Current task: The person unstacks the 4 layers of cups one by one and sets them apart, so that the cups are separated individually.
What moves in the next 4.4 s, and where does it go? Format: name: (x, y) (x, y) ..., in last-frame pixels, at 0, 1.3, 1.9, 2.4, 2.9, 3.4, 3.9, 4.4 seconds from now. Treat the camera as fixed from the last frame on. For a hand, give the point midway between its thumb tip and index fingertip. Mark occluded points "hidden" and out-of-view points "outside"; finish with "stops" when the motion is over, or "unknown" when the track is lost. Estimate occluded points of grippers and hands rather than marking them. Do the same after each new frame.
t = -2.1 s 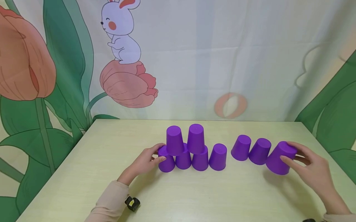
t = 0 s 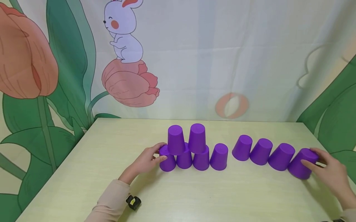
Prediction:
right hand: (296, 151) (285, 142) (269, 141) (258, 140) (246, 139) (235, 137) (224, 134) (214, 132)

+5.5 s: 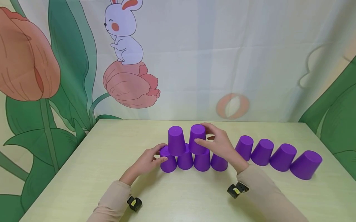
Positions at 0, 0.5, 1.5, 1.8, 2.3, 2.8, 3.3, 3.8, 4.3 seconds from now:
purple plastic cup: (197, 139) (199, 139) (214, 144) (219, 146) (226, 149) (232, 151) (240, 152) (247, 154) (256, 157)
right hand: (196, 131) (197, 130) (211, 136) (217, 137) (224, 139) (230, 141) (237, 142) (243, 144) (252, 147)

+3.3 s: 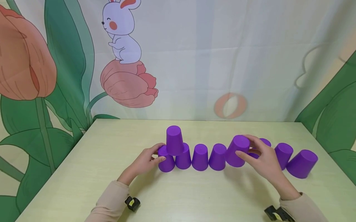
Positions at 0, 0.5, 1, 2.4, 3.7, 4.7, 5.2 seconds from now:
purple plastic cup: (238, 151) (245, 153) (254, 156) (282, 164) (297, 175) stops
right hand: (234, 141) (241, 144) (250, 146) (278, 154) (292, 164) (297, 156) (288, 152)

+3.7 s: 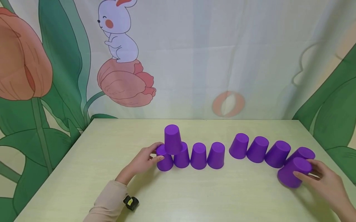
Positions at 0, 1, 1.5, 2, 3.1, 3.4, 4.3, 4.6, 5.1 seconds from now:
right hand: (290, 162) (295, 154) (285, 150) (275, 146) (251, 135) (242, 133) (217, 130) (209, 129) (197, 128)

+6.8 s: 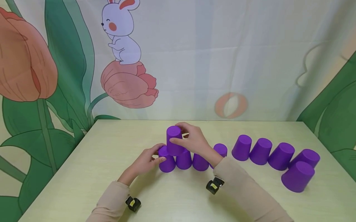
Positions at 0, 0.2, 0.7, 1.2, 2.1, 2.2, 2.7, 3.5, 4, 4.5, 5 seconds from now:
purple plastic cup: (175, 141) (175, 141) (178, 141) (184, 141) (198, 144) (201, 145) (208, 148) (222, 155) (232, 159) (245, 162) (257, 164)
right hand: (173, 131) (173, 132) (176, 132) (183, 132) (197, 136) (199, 136) (207, 139) (220, 144) (229, 147) (241, 150) (252, 152)

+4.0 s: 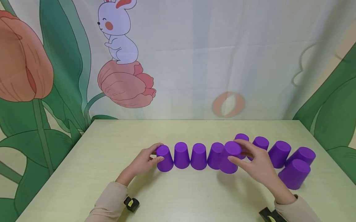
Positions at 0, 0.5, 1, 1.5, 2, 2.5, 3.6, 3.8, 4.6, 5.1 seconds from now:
purple plastic cup: (294, 174) (294, 174) (294, 174) (294, 174) (300, 175) (305, 176) stops
purple plastic cup: (230, 157) (242, 160) (254, 163) (264, 164) (271, 166) stops
right hand: (227, 146) (238, 148) (249, 150) (259, 152) (267, 153) (270, 155) (261, 145) (254, 144) (229, 142) (217, 142)

